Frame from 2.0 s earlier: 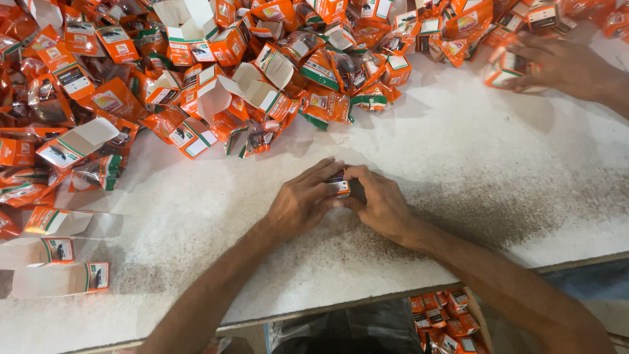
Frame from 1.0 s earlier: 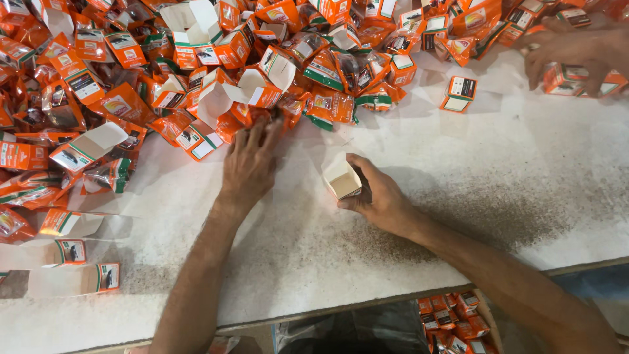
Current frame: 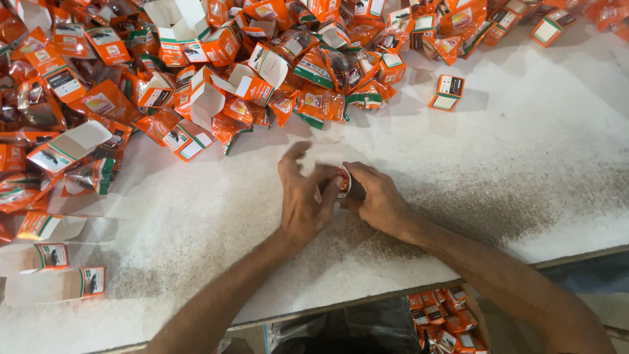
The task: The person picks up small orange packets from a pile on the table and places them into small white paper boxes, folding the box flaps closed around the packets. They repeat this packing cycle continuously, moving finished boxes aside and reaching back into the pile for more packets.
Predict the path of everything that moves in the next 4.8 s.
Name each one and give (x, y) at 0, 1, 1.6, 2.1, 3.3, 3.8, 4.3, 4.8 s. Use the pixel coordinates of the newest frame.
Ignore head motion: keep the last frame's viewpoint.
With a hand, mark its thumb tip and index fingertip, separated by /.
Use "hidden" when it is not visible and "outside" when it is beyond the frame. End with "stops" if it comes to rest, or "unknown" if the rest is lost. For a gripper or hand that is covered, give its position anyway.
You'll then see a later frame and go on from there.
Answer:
small orange and white box: (346, 184) (343, 188) (343, 188) (407, 113) hidden hidden hidden hidden
small orange and white box: (269, 65) (269, 65) (269, 65) (269, 65) (349, 164) (348, 178) (337, 166) (336, 170)
orange plastic packet: (321, 104) (321, 104) (321, 104) (321, 104) (305, 119) (338, 173) (339, 170) hidden
left hand: (334, 181)/(325, 166) (331, 189)/(338, 173) (332, 202)/(333, 194) (301, 142)/(295, 118) (315, 134)/(304, 107) (328, 189)/(335, 167) (340, 170)/(318, 142) (330, 165)/(325, 152)
right hand: (337, 205)/(336, 165) (341, 203)/(346, 178) (339, 201)/(351, 173) (371, 150)/(406, 108) (345, 184)/(351, 153) (333, 195)/(337, 170) (336, 194)/(334, 159) (341, 192)/(340, 157)

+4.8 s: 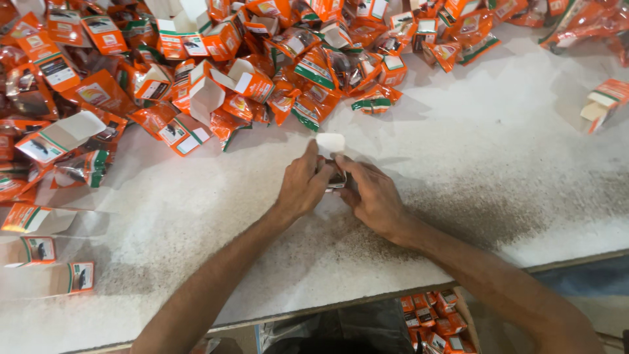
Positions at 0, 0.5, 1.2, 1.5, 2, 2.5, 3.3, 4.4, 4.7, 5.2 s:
small orange and white box: (334, 170) (336, 177) (339, 181) (334, 177) (528, 110) stops
small orange and white box: hidden (467, 65) (467, 65) (467, 65) (459, 62) (393, 122) (341, 169) (328, 170) (331, 171) (332, 177)
orange plastic packet: (375, 99) (375, 99) (375, 99) (375, 99) (375, 99) (367, 140) (333, 168) hidden hidden hidden
left hand: (328, 165)/(323, 152) (324, 175)/(335, 159) (332, 192)/(332, 182) (339, 200)/(335, 182) (350, 178)/(355, 156) (358, 153)/(363, 132) (329, 184)/(336, 164) (326, 166)/(324, 160) (327, 188)/(327, 172) (327, 192)/(327, 177)
right hand: (338, 193)/(338, 158) (341, 193)/(341, 173) (335, 193)/(339, 174) (343, 192)/(342, 177) (459, 94)/(485, 49) (378, 144)/(390, 114) (334, 197)/(335, 164) (335, 191)/(335, 167) (336, 190)/(349, 162) (338, 191)/(338, 171)

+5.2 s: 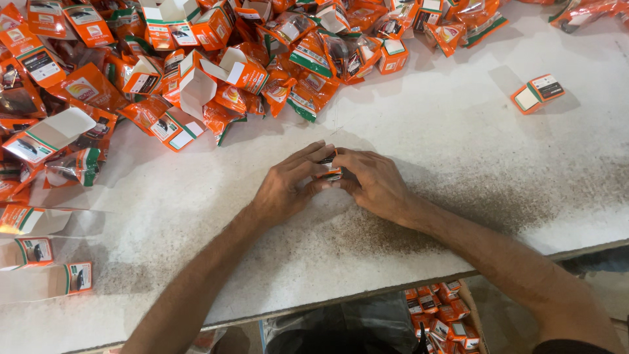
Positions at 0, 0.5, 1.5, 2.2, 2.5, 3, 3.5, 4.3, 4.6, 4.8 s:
small orange and white box: (331, 169) (333, 171) (480, 59) stops
small orange and white box: (196, 85) (196, 85) (347, 147) (347, 162) (340, 161) (329, 163) (329, 163) (336, 164) (361, 128) (435, 63)
orange plastic packet: (311, 96) (311, 96) (306, 80) (338, 163) (336, 159) hidden hidden hidden hidden hidden
left hand: (326, 185)/(326, 169) (317, 185)/(326, 178) (321, 100)/(313, 81) (336, 174)/(336, 150) (331, 158)/(322, 144) (323, 156)/(329, 150) (332, 154)/(329, 147) (333, 187)/(329, 175) (305, 155)/(301, 132) (248, 78)/(242, 55)
right hand: (338, 183)/(338, 162) (340, 186)/(329, 168) (343, 167)/(348, 135) (334, 183)/(336, 151) (333, 184)/(336, 147) (333, 183)/(330, 150) (332, 181)/(339, 160) (336, 182)/(341, 155) (354, 151)/(354, 117) (361, 138)/(385, 92)

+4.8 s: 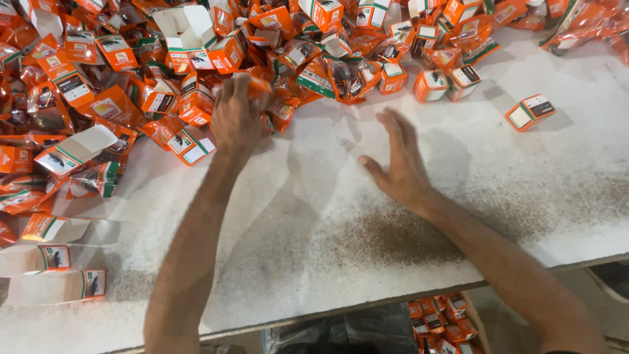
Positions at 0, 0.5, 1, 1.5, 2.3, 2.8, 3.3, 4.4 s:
small orange and white box: (431, 86) (430, 71) stops
small orange and white box: (252, 90) (344, 165) (343, 175) (344, 179) (333, 176) (337, 178) (341, 179) (422, 90)
small orange and white box: (196, 100) (196, 100) (196, 100) (196, 100) (196, 100) (196, 100) (196, 100) (349, 159)
orange plastic packet: (281, 113) (284, 111) (294, 161) (340, 182) (330, 174) hidden hidden hidden
left hand: (258, 99)/(253, 79) (294, 117)/(287, 86) (309, 176)/(302, 157) (340, 189)/(337, 174) (318, 169)/(324, 167) (327, 187)/(336, 169) (332, 195)/(334, 185) (295, 171)/(303, 147)
right hand: (363, 154)/(385, 111) (343, 187)/(345, 152) (340, 201)/(344, 176) (337, 205)/(340, 171) (337, 199)/(336, 171) (337, 197)/(350, 170) (337, 197)/(352, 166) (346, 181)/(350, 145)

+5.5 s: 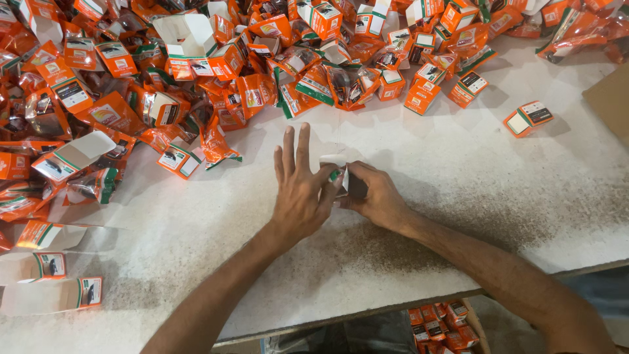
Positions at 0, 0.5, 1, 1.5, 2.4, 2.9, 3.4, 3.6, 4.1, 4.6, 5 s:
small orange and white box: (346, 180) (332, 177) (332, 183) (339, 185) (336, 183) (413, 114) stops
small orange and white box: (180, 159) (180, 159) (180, 159) (180, 159) (180, 159) (280, 171) (330, 185) (330, 186) (340, 187) (343, 189) (338, 188)
orange plastic packet: (217, 143) (217, 143) (217, 143) (217, 143) (217, 143) (217, 143) (213, 150) (269, 172) (333, 187) (337, 186) (326, 186)
left hand: (337, 185)/(337, 167) (331, 168)/(325, 172) (331, 175)/(329, 173) (333, 200)/(336, 179) (300, 208)/(314, 181) (274, 192)/(262, 170) (222, 169)/(235, 150) (266, 176)/(268, 162) (324, 195)/(324, 175) (338, 183)/(328, 178) (325, 202)/(325, 184)
right hand: (335, 206)/(339, 171) (334, 204)/(344, 164) (334, 202)/(337, 179) (337, 201)/(351, 166) (346, 194)/(333, 167) (327, 214)/(323, 169) (327, 211)/(336, 161) (329, 211)/(334, 171) (332, 213)/(331, 177) (334, 210)/(333, 173) (328, 213)/(331, 173)

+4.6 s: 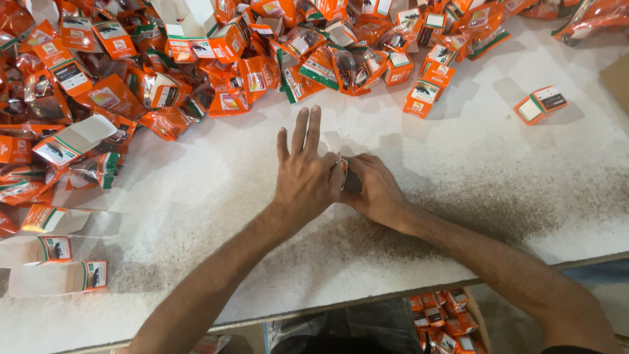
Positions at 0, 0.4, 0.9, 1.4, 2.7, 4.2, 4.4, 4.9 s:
small orange and white box: (347, 176) (342, 175) (328, 168) (334, 170) (337, 174) (445, 67) stops
orange plastic packet: (341, 173) (330, 173) (328, 170) (330, 171) hidden hidden hidden hidden
orange plastic packet: (258, 76) (258, 76) (258, 76) (258, 76) (258, 76) (312, 164) (338, 162) (335, 160)
left hand: (342, 170)/(332, 165) (328, 189)/(329, 171) (330, 165)/(327, 160) (320, 160)/(325, 163) (316, 188)/(329, 169) (310, 172)/(306, 159) (336, 178)/(337, 157) (340, 159)/(323, 142)
right hand: (337, 197)/(337, 160) (332, 201)/(335, 160) (332, 196)/(344, 155) (338, 194)/(340, 170) (343, 184)/(337, 150) (350, 180)/(349, 145) (356, 185)/(347, 150) (346, 182)/(344, 146)

